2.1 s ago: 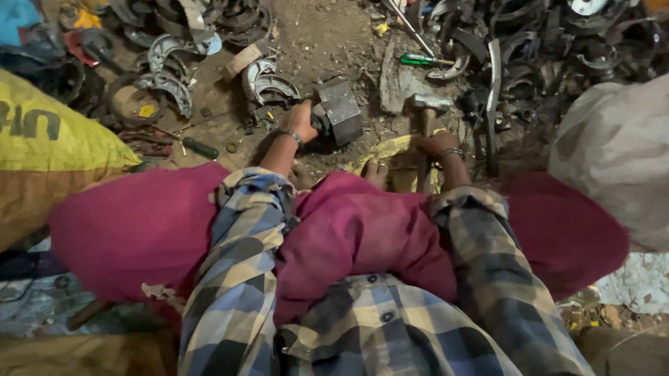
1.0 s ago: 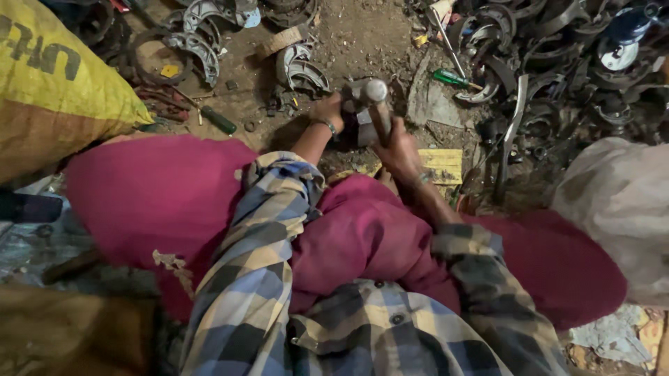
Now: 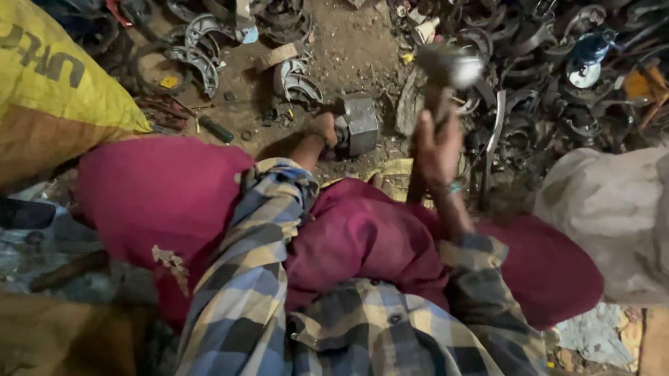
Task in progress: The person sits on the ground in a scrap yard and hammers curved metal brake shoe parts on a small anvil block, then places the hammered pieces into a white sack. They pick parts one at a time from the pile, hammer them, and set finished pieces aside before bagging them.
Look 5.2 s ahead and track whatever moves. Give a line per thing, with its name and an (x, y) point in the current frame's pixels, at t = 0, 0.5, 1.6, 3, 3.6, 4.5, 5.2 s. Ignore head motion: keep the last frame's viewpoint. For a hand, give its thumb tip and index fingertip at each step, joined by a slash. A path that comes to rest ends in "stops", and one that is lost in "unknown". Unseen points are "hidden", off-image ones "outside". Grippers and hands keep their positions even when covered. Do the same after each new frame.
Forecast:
wooden-handled hammer: (441, 94) (368, 125) (546, 63) (447, 93) (408, 117) (444, 89) (408, 112)
left hand: (334, 130)/(332, 116) (332, 126)/(330, 120) (335, 128)/(331, 123) (333, 130)/(330, 121) (333, 132)/(330, 122) (327, 136)/(325, 126) (321, 131)/(323, 125)
right hand: (424, 112)/(432, 106) (365, 143)/(382, 137) (536, 82)/(533, 57) (439, 107)/(435, 107) (395, 124)/(403, 133) (432, 112)/(434, 109) (401, 130)/(403, 123)

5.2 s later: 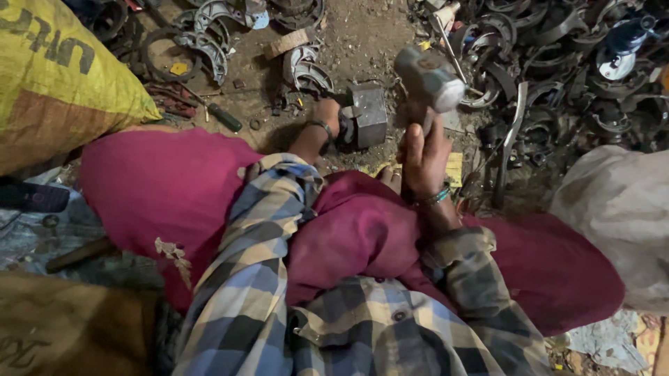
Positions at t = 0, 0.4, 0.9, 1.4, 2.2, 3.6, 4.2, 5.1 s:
wooden-handled hammer: (423, 102) (403, 112) (504, 67) (429, 98) (453, 81) (436, 140) stops
grey metal block: (369, 115) (369, 115) (369, 115) (369, 115) (369, 115) (364, 102) (384, 109) (385, 95)
black lumpy scrap piece: (345, 126) (347, 126) (348, 126) (345, 124) (346, 124) (297, 114) (302, 118) (302, 118)
left hand: (332, 121)/(335, 115) (338, 119)/(341, 115) (340, 117)/(341, 114) (339, 118)/(340, 112) (339, 116)/(335, 113) (336, 92)/(334, 97) (355, 140)/(367, 102) (362, 165)/(342, 136)
right hand: (415, 121)/(417, 115) (390, 133)/(403, 134) (482, 97)/(464, 100) (415, 110)/(422, 116) (439, 102)/(447, 108) (340, 113)/(385, 70) (364, 105)/(412, 91) (369, 102)/(395, 70)

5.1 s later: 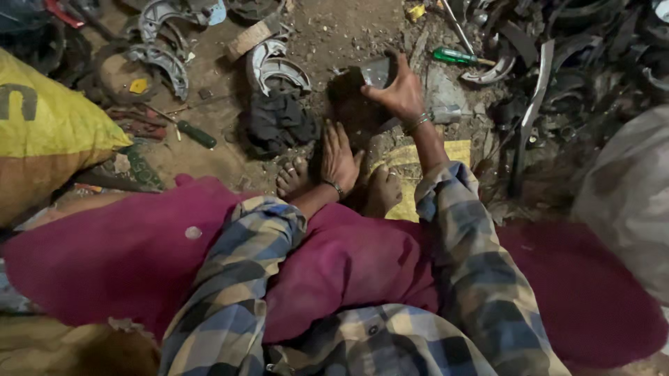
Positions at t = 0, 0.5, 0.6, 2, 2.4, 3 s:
grey metal block: (374, 77) (375, 81) (375, 81) (375, 83) (385, 77) (410, 47)
left hand: (363, 151)/(337, 122) (347, 117)/(322, 92) (349, 125)/(329, 100) (350, 124)/(349, 84) (362, 96)/(358, 68) (286, 62)/(285, 36)
right hand: (357, 86)/(385, 42) (360, 93)/(386, 48) (360, 93)/(385, 49) (360, 95)/(386, 49) (364, 84)/(391, 36) (416, 63)/(431, 20)

